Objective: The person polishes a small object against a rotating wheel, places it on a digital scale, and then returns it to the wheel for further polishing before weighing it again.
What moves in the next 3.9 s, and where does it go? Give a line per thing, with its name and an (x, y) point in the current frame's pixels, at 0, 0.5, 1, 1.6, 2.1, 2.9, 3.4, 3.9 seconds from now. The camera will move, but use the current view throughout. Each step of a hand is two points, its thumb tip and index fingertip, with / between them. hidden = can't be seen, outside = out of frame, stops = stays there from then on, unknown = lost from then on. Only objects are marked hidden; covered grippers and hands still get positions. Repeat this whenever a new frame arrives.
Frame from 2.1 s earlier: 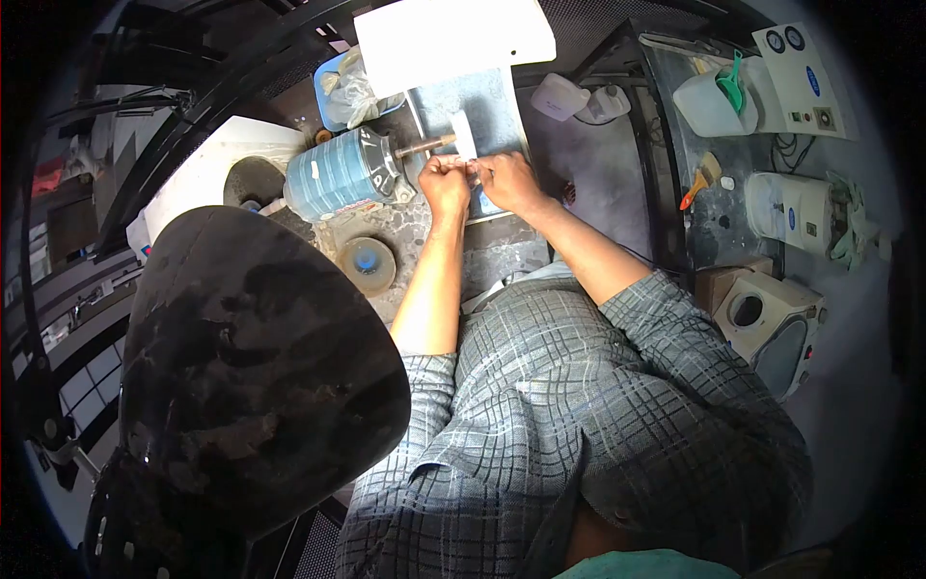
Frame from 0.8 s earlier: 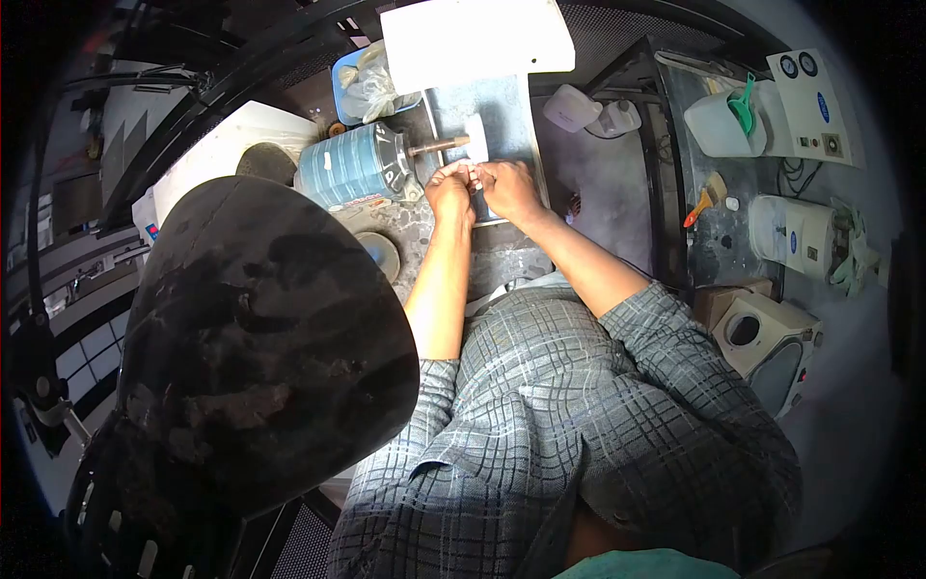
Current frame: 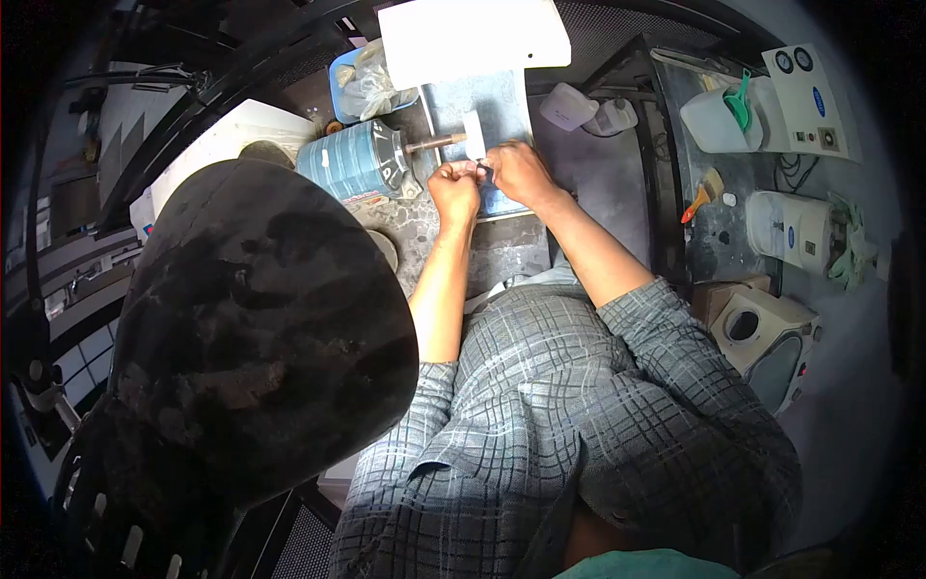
small pink dental appliance: (476, 166) (476, 167) (478, 168) (477, 166) (478, 167) (459, 179) (446, 238) (449, 243)
left hand: (472, 160)/(475, 161) (470, 158)/(473, 160) (471, 160)/(474, 164) (470, 159)/(471, 160) (470, 159)/(471, 162) (450, 175)/(451, 173) (430, 245)/(425, 237) (427, 247)/(421, 237)
right hand: (496, 159)/(494, 162) (497, 156)/(496, 162) (493, 155)/(496, 163) (495, 160)/(497, 162) (492, 156)/(496, 161) (481, 173)/(482, 173) (478, 232)/(468, 227) (469, 241)/(466, 235)

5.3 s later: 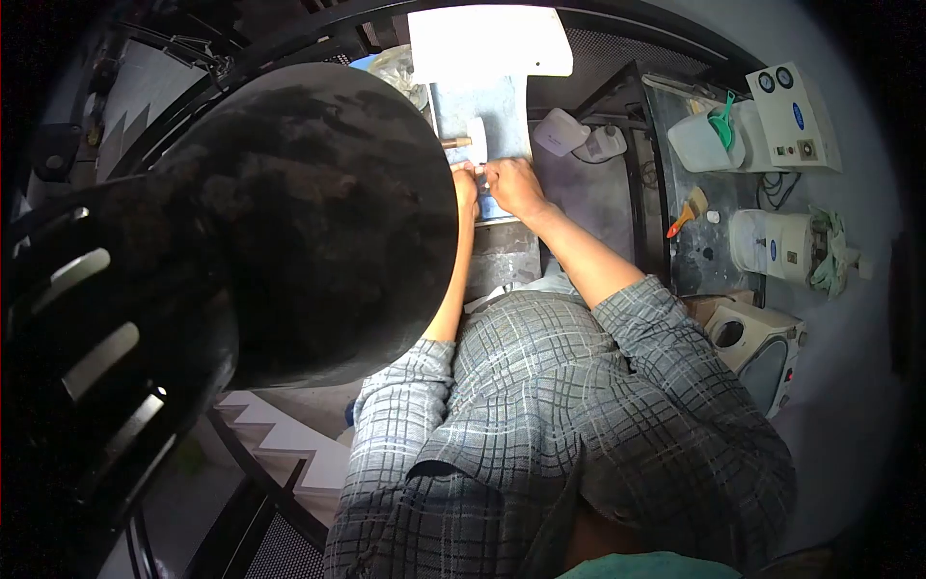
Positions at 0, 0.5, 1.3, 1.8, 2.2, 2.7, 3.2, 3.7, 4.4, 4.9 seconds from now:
small pink dental appliance: (480, 171) (480, 170) (455, 175) (457, 180) (465, 179) (465, 184) (470, 213) hidden hidden hidden
left hand: (468, 159)/(469, 159) (468, 161)/(471, 160) (444, 168)/(445, 168) (448, 174)/(449, 171) (457, 169)/(461, 169) (454, 176)/(461, 176) (463, 208)/(466, 210) (482, 219)/(481, 220) (464, 221)/(466, 226) (484, 213)/(482, 220)
right hand: (488, 165)/(490, 170) (492, 164)/(495, 172) (470, 166)/(472, 174) (470, 167)/(469, 175) (472, 172)/(473, 180) (468, 177)/(470, 184) (475, 199)/(477, 201) (756, 439)/(738, 409) (742, 570)/outside (505, 187)/(496, 184)

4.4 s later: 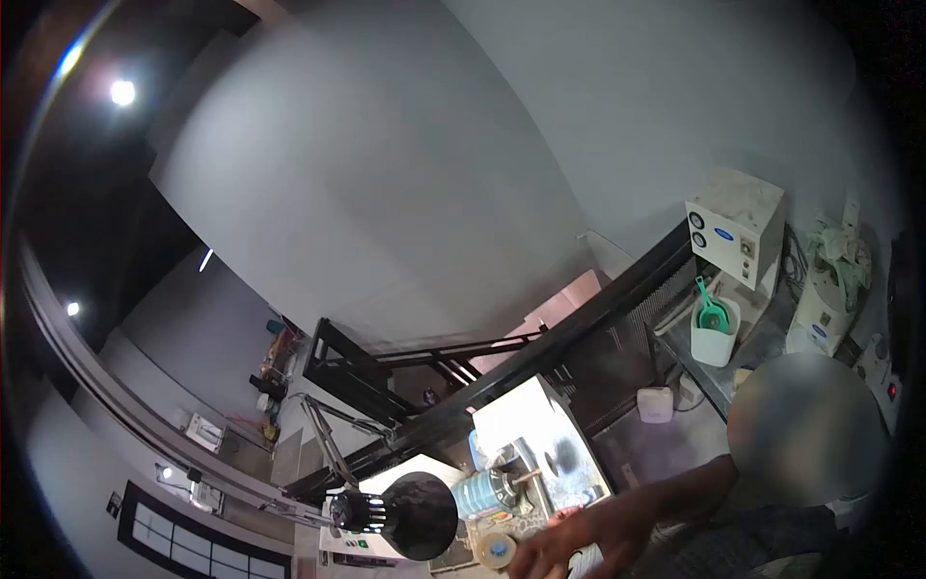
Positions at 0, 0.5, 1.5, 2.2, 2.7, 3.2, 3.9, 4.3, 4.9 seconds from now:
left hand: (569, 508)/(571, 510) (573, 498)/(575, 503) (563, 490)/(566, 491) (561, 484)/(564, 480) (556, 490)/(559, 489) stops
right hand: outside (572, 478)/(567, 478) (574, 480)/(577, 482) (507, 459)/(514, 451) (581, 441)/(589, 439) (547, 549)/(523, 556) (555, 557)/(543, 562) (614, 543)/(565, 547) (593, 540)/(542, 533)

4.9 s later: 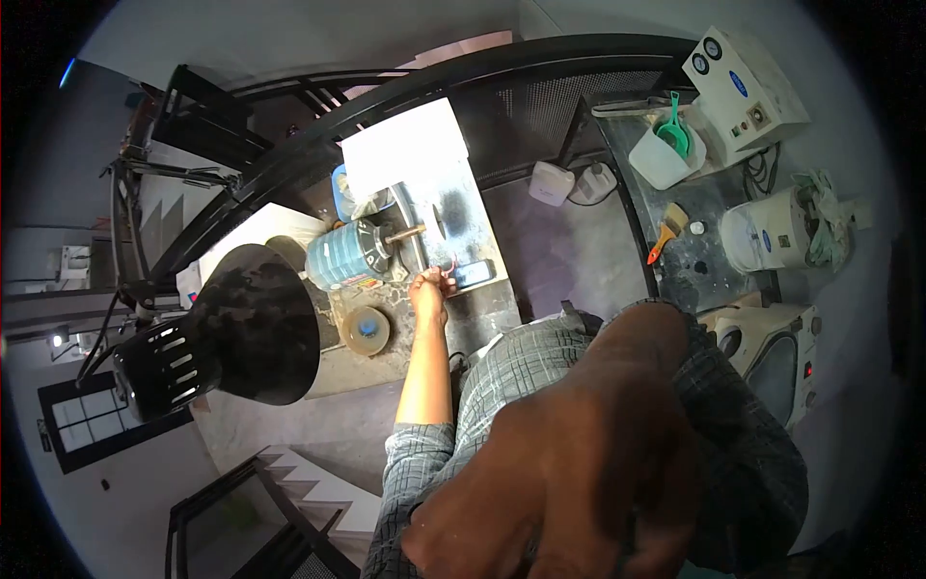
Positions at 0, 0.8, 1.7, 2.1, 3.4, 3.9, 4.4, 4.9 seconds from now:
small pink dental appliance: (447, 276) (447, 256) (444, 246) (447, 246) (457, 236) hidden hidden hidden
left hand: (434, 263)/(438, 266) (434, 249)/(438, 249) (432, 238)/(430, 237) (440, 243)/(439, 240) (444, 245)/(442, 239) (440, 242)/(438, 237) (444, 242)/(444, 239) (436, 239)/(434, 235)
right hand: outside (451, 241)/(455, 239) (444, 225)/(446, 226) (449, 230)/(451, 231) (453, 229)/(456, 230) (446, 226)/(450, 228) (450, 230)/(454, 230) (440, 223)/(444, 228)

